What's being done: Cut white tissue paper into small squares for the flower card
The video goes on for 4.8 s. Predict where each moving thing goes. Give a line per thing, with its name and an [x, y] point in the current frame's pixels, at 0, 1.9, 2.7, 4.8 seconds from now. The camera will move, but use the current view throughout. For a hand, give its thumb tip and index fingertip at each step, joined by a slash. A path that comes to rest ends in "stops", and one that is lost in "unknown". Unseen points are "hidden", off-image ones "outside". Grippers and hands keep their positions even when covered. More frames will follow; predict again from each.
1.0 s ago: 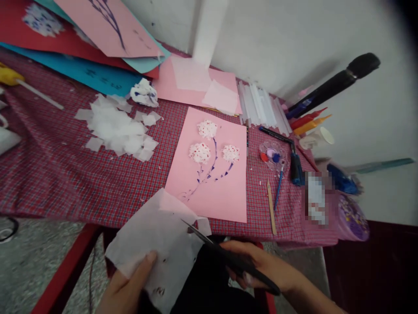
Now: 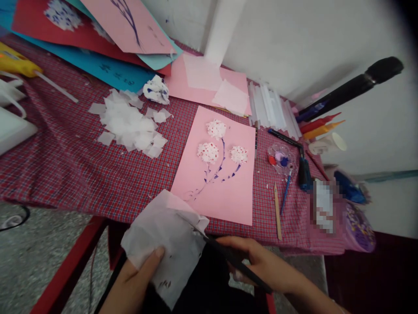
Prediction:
black-handled scissors: [226, 253] [209, 249] [201, 247] [235, 233]
white tissue paper sheet: [165, 244] [125, 260] [93, 274] [28, 182]
left hand: [162, 244]/[162, 236] [166, 266]/[170, 238] [166, 271]/[173, 251] unknown
right hand: [228, 284]/[211, 249] [207, 279]/[200, 259] [203, 290]/[198, 259] [263, 248]/[212, 245]

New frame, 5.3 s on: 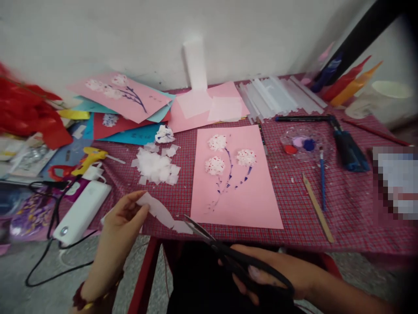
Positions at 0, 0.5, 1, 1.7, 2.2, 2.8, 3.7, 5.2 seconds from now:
black-handled scissors: [234, 256] [232, 260] [212, 234] [177, 190] [179, 189] stops
narrow white tissue strip: [163, 215] [178, 226] [142, 190] [134, 171] [140, 168] [137, 168] [142, 169] [148, 168]
left hand: [152, 204]/[147, 191] [168, 220]/[175, 218] [142, 183]/[135, 183] [134, 168]/[130, 172] [143, 169]/[137, 176] [141, 164]/[140, 166] [151, 163]/[148, 170] [155, 167]/[159, 158]
right hand: [248, 273]/[227, 270] [243, 279]/[223, 268] [227, 266]/[203, 240] [176, 200]/[177, 201] [171, 205]/[172, 196] [178, 196]/[178, 196] [174, 196]/[180, 196] [175, 192]/[185, 197]

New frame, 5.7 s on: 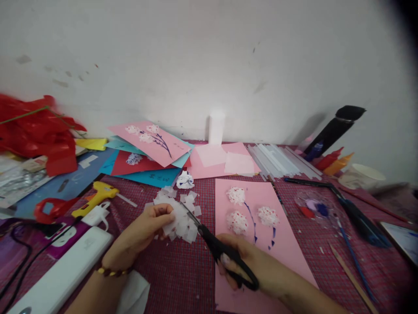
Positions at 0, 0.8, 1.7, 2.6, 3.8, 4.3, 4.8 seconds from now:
black-handled scissors: [216, 245] [212, 250] [216, 242] [211, 248] [245, 251] outside outside
left hand: [177, 216]/[170, 221] [183, 213]/[176, 220] [179, 212]/[172, 221] [184, 213]/[179, 226] [110, 171]/[116, 176] [113, 290]/[125, 279] [90, 312]/[118, 271]
right hand: [219, 258]/[217, 259] [217, 264]/[214, 264] [220, 254]/[216, 257] [214, 259]/[215, 262] [255, 239]/[228, 236] outside/[217, 289] outside/[280, 295]

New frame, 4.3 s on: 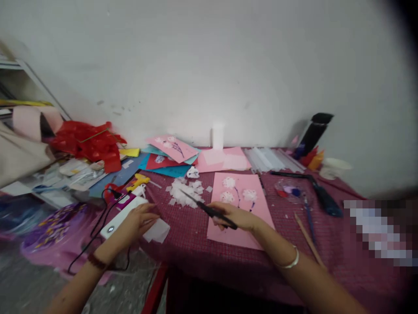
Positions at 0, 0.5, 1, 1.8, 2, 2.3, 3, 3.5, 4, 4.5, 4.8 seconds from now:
black-handled scissors: [209, 210] [249, 235] [254, 232] [256, 236] [248, 231] [259, 236] stops
white tissue paper sheet: [157, 230] [157, 230] [157, 230] [157, 230] [155, 230] [168, 224] [196, 234] [203, 235] [199, 246] [200, 260] [201, 271]
left hand: [154, 218]/[158, 218] [146, 220]/[157, 208] [151, 208]/[156, 208] [144, 222]/[163, 212] [148, 222]/[159, 219] [180, 210]/[179, 213] [189, 212]/[196, 218] [198, 225]/[197, 218] unknown
right hand: [211, 223]/[205, 215] [261, 252]/[247, 231] [267, 249]/[255, 232] [261, 244]/[249, 226] [251, 244]/[239, 230] [213, 215]/[210, 198] [211, 237]/[206, 229] [222, 229]/[219, 230] [228, 245]/[219, 239] [232, 260]/[219, 256] [227, 263]/[217, 268]

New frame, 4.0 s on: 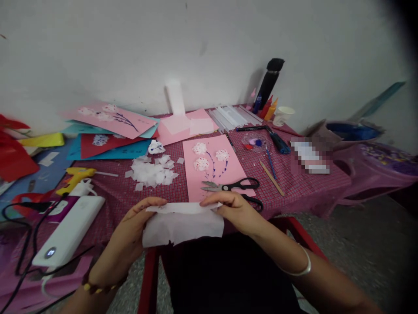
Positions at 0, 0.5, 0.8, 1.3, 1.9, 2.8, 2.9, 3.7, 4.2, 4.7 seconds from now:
white tissue paper sheet: [183, 223] [187, 235] [190, 243] [181, 233] [177, 224] [173, 243] [173, 243] [163, 246] [123, 158] [137, 155]
right hand: [212, 211]/[203, 209] [219, 221]/[206, 224] [215, 227]/[206, 236] [217, 226]/[206, 230] [202, 240]/[192, 238] [206, 254]/[188, 254] [206, 254]/[188, 255] [239, 206]/[227, 190] [252, 198]/[232, 186] unknown

